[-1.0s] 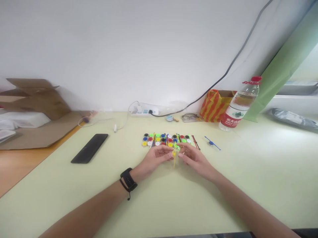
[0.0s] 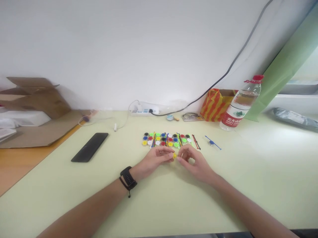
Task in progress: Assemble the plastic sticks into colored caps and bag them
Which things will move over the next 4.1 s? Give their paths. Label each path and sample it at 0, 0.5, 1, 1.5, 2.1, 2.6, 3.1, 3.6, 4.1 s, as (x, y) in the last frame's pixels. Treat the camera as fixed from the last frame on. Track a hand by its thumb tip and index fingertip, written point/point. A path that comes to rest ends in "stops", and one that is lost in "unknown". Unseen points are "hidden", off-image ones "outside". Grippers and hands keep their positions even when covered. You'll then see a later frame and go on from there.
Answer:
right hand: (179, 158)/(179, 157) (181, 156)/(181, 138) (184, 151)/(187, 159) (178, 157)/(177, 150) (180, 157)/(185, 161) (179, 156)/(177, 150) (182, 160)/(186, 171) (179, 157)/(176, 154) (182, 149)/(181, 141)

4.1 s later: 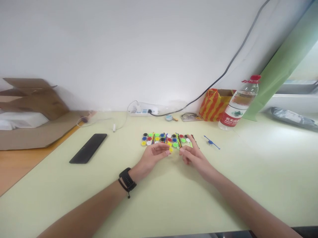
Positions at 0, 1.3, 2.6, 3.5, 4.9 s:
left hand: (171, 153)/(170, 148) (173, 156)/(173, 151) (173, 156)/(173, 151) (173, 156)/(173, 151) (175, 156)/(175, 158)
right hand: (182, 150)/(180, 141) (184, 150)/(189, 170) (180, 152)/(185, 164) (180, 154)/(192, 165) (207, 144)/(210, 149)

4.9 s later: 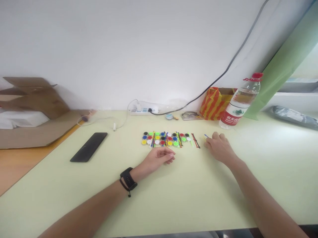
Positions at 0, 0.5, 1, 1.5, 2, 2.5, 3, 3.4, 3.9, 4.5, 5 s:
right hand: (207, 144)/(210, 148) (208, 140)/(211, 139) (192, 146)/(197, 150) (198, 144)/(198, 148) (199, 141)/(198, 143) (197, 142)/(196, 144) (197, 143)/(195, 144) (200, 141)/(196, 139) (202, 140)/(198, 139) (207, 137)/(204, 136) (204, 139)/(200, 139)

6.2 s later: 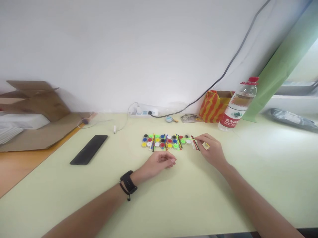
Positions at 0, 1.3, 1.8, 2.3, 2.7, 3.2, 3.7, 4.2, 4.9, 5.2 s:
green plastic cap: (183, 141) (183, 141) (183, 141) (186, 147) (181, 155) (171, 159) (171, 155) (171, 153) (163, 151) (169, 152)
green plastic stick: (195, 143) (194, 146) (192, 146) (192, 149) (187, 156) (175, 159) (170, 156) (173, 152) (168, 150) (167, 155)
left hand: (177, 161)/(176, 163) (177, 161)/(176, 163) (177, 162)/(176, 163) (177, 161)/(176, 163) (176, 167)/(176, 153) (177, 163)/(174, 160) (175, 159)/(175, 154) (173, 158)/(174, 152) (165, 153)/(165, 151) (169, 153)/(171, 151)
right hand: (199, 142)/(194, 141) (198, 150)/(197, 151) (198, 157)/(197, 156) (200, 161)/(201, 160) (197, 173)/(198, 171) (186, 167)/(182, 160) (179, 160)/(176, 161) (179, 150)/(178, 151) (177, 158)/(170, 152) (176, 160)/(169, 148)

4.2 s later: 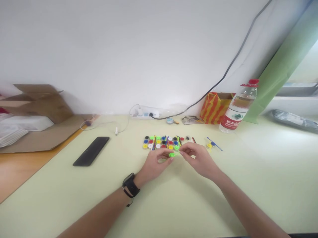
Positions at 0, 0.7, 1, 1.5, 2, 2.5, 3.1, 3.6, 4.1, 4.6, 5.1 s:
green plastic cap: (172, 155) (165, 152) (171, 154) (169, 152) (169, 152) (171, 155) (171, 153) (171, 155) stops
green plastic stick: (175, 154) (169, 152) (169, 157) (170, 155) (169, 155) (171, 155) (171, 155) (172, 156) (172, 157) (171, 155) (172, 158)
left hand: (174, 159)/(176, 153) (167, 154)/(167, 152) (170, 154)/(172, 152) (168, 153)/(168, 148) (168, 153)/(168, 150) (170, 156)/(170, 152) (169, 155)/(171, 152) (170, 156)/(171, 153) stops
right hand: (181, 152)/(179, 153) (178, 160)/(172, 153) (177, 162)/(170, 149) (179, 158)/(174, 148) (178, 155)/(186, 137) (175, 157)/(178, 157) (178, 157)/(175, 143) (177, 159)/(186, 170) (177, 160)/(174, 155) (179, 155)/(186, 171) (175, 158)/(175, 156)

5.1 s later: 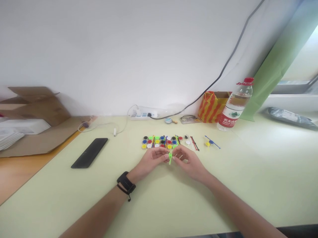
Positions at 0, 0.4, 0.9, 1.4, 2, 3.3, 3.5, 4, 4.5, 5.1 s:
green plastic cap: (170, 155) (170, 155) (170, 155) (170, 155) (170, 155) (171, 155) (171, 155) (196, 140) (207, 140) (206, 142)
green plastic stick: (170, 157) (170, 156) (171, 156) (171, 157) (170, 156) (172, 156) (171, 157) (194, 138) (205, 143) (207, 143)
right hand: (173, 157)/(173, 155) (177, 154)/(178, 140) (174, 156)/(176, 154) (176, 156)/(174, 143) (175, 157)/(176, 155) (174, 157)/(176, 155) (173, 159)/(173, 156) (193, 142)/(196, 146) (204, 143)/(207, 143) (189, 143)/(186, 137)

